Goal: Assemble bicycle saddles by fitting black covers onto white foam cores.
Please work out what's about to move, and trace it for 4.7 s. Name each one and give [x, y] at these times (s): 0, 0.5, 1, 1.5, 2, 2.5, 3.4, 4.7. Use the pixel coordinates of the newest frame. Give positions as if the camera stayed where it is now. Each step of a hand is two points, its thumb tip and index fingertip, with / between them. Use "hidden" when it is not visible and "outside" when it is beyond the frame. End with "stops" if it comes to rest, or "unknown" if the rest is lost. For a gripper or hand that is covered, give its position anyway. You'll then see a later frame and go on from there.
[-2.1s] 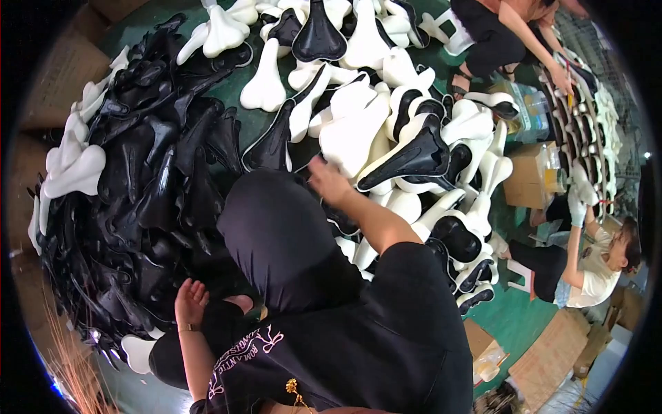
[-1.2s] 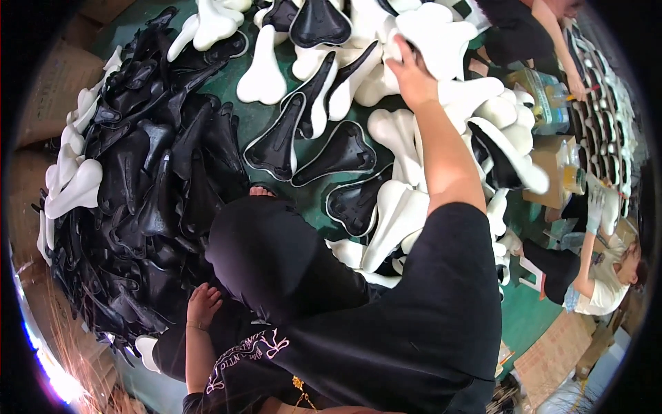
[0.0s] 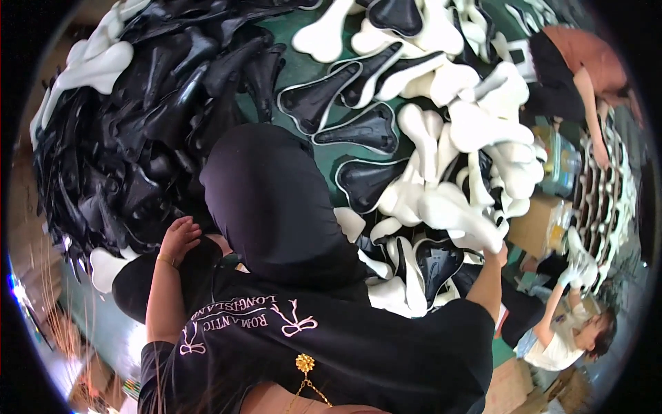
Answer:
white foam saddle core: [106, 269] [106, 269] [106, 269] [117, 268] [120, 273] [81, 261] [97, 271] [122, 280]
black saddle cover: hidden hidden hidden hidden hidden hidden [128, 124] [138, 230]
white foam saddle core: [98, 70] [98, 70] [98, 70] [98, 70] [122, 57] [132, 27] stops
left hand: [187, 220]/[191, 218] [97, 273]/[98, 263] [142, 272]/[141, 270] [137, 275]/[135, 277] [128, 288]/[121, 286] [83, 248]/[84, 244] [82, 261]/[86, 236] [116, 222]/[112, 211]
right hand: [489, 241]/[493, 238] [320, 125]/[322, 111] [417, 150]/[425, 138] [189, 68]/[187, 63] [71, 102]/[69, 74] [125, 144]/[128, 142] [133, 112]/[132, 109] [131, 196]/[126, 189]

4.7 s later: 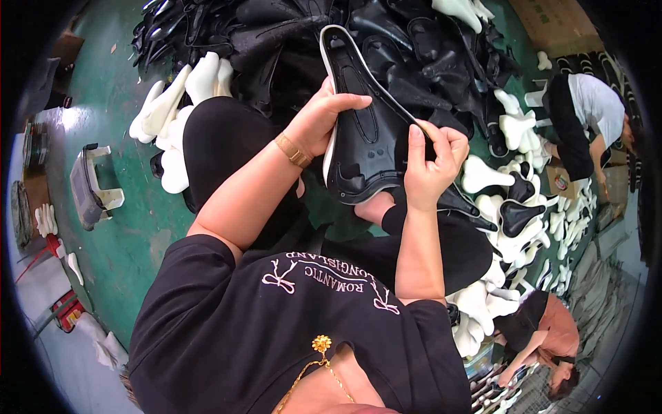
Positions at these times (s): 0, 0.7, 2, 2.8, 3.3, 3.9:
white foam saddle core: [203, 78] [203, 78] [200, 89] [173, 75] [341, 128] [339, 165]
black saddle cover: hidden hidden [428, 149] [429, 131] [456, 149] [382, 151]
left hand: [369, 101]/[369, 86] [359, 97]/[362, 84] [209, 136]/[203, 139] [134, 107]/[125, 106] [299, 19]/[327, 32] [337, 51]/[371, 62]
right hand: [412, 129]/[420, 122] [409, 158]/[407, 135] [536, 219]/[531, 209] [448, 139]/[452, 136] [481, 166]/[476, 154] [432, 159]/[433, 151]

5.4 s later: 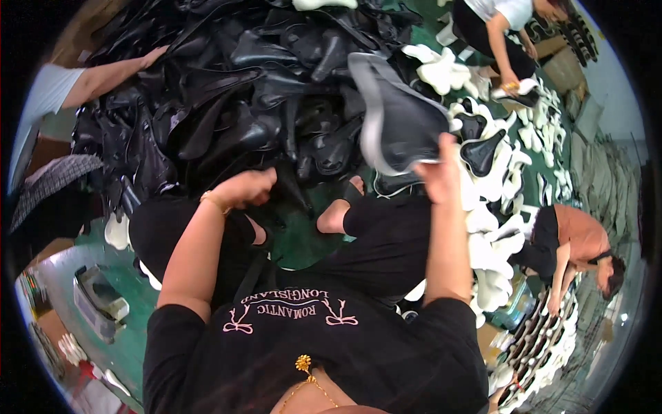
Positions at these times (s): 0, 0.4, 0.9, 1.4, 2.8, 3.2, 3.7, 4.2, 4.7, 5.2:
black saddle cover: hidden [214, 102] [220, 127] stops
white foam saddle core: hidden hidden hidden [154, 265] [64, 250] [247, 131] [316, 138] [270, 153] [272, 177] [287, 185]
black saddle cover: hidden hidden [314, 126] [363, 133] [311, 136] [363, 109] [378, 153] [307, 120] [299, 133] [309, 137]
left hand: [261, 178]/[261, 192] [214, 189]/[209, 172] [143, 163]/[141, 157] [208, 220]/[211, 208] [54, 283]/[49, 288] [141, 109]/[157, 101] [233, 102]/[267, 90] [221, 112]/[263, 98] [228, 116]/[272, 100] [272, 125]/[284, 119]
right hand: [443, 135]/[427, 132] [498, 170]/[488, 163] [315, 139]/[330, 130] [375, 115]/[382, 105] [332, 153]/[328, 136] [374, 133]/[366, 117] [392, 133]/[376, 122] [329, 190]/[325, 155] [307, 198]/[302, 166] [285, 197]/[283, 166]

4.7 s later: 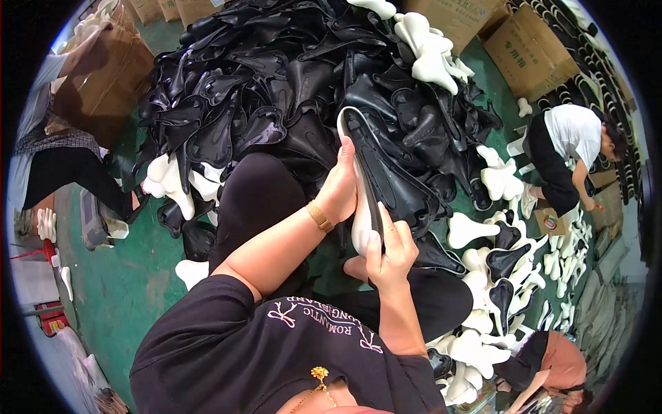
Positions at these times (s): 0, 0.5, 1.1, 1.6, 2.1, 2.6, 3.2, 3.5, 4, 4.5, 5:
white foam saddle core: [360, 202] [374, 212] [355, 218] [519, 265] hidden hidden hidden hidden hidden hidden hidden
black saddle cover: [391, 181] [396, 188] [382, 184] [521, 288] hidden hidden hidden hidden hidden hidden hidden
black saddle cover: hidden hidden hidden [199, 138] [216, 136] [234, 116] [464, 166] [473, 205] [425, 230] [398, 216] [389, 209]
white foam saddle core: hidden hidden hidden hidden hidden hidden [181, 87] [206, 80] [378, 202] [355, 210] [352, 215]
left hand: [345, 138]/[379, 145] [374, 164]/[382, 165] [372, 173]/[375, 154] [242, 153]/[251, 146] [210, 155]/[204, 162] [240, 149]/[238, 137] [183, 126]/[180, 103] [149, 69]/[162, 62] [382, 132]/[408, 147] [376, 137]/[396, 142] [401, 172]/[399, 162]
right hand: [374, 232]/[383, 206] [357, 223]/[369, 199] [400, 220]/[406, 206] [523, 276]/[514, 268] [375, 155]/[371, 149] [268, 107]/[268, 115] [464, 195]/[455, 195] [470, 222]/[465, 213] [453, 245]/[457, 236] [430, 228]/[434, 217] [426, 209]/[429, 203]

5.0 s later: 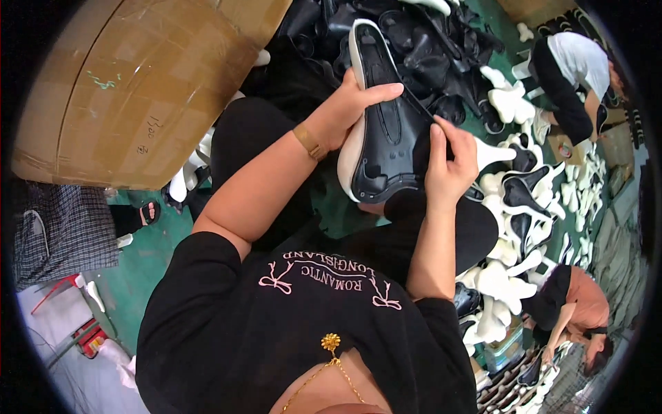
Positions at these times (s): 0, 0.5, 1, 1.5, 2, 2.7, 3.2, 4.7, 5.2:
black saddle cover: [391, 129] [382, 130] [383, 123] [391, 147] hidden hidden hidden hidden hidden
white foam saddle core: [352, 145] [340, 142] [331, 131] [336, 151] hidden hidden hidden hidden hidden
black saddle cover: hidden hidden hidden hidden hidden [328, 99] [334, 83] hidden hidden
white foam saddle core: hidden hidden hidden hidden hidden hidden hidden [159, 95] [167, 67]
left hand: [399, 88]/[396, 79] [377, 93]/[382, 77] [357, 76]/[369, 86] [366, 71]/[373, 68] [339, 106]/[351, 93] [215, 149]/[190, 135] [205, 148]/[198, 141] [182, 110]/[127, 121] [196, 76]/[130, 86]
right hand: [435, 128]/[438, 121] [423, 118]/[427, 111] [402, 152]/[433, 113] [417, 159]/[417, 139] [546, 244]/[535, 229] [343, 118]/[358, 103] [375, 78]/[373, 80] unknown

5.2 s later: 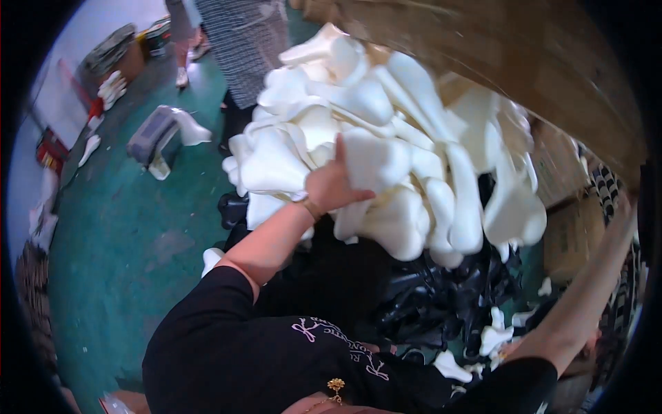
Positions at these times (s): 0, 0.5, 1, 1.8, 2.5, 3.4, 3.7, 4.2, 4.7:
large taped cardboard box: [492, 59] [480, 36] [463, 60] [300, 4] hidden hidden hidden hidden hidden
white foam saddle core: [372, 166] [410, 167] [384, 172] [366, 191] [465, 142] hidden hidden hidden hidden
white foam saddle core: hidden hidden [440, 316] [440, 316] [435, 315] [488, 351] [484, 320] [417, 290] [430, 291]
left hand: [378, 196]/[340, 134] [406, 192]/[368, 133] [375, 207]/[339, 149] [347, 213]/[335, 157] [453, 149]/[465, 117] [440, 313]/[482, 295] [471, 312]/[485, 298] [440, 302]/[438, 292] [434, 303]/[429, 280]

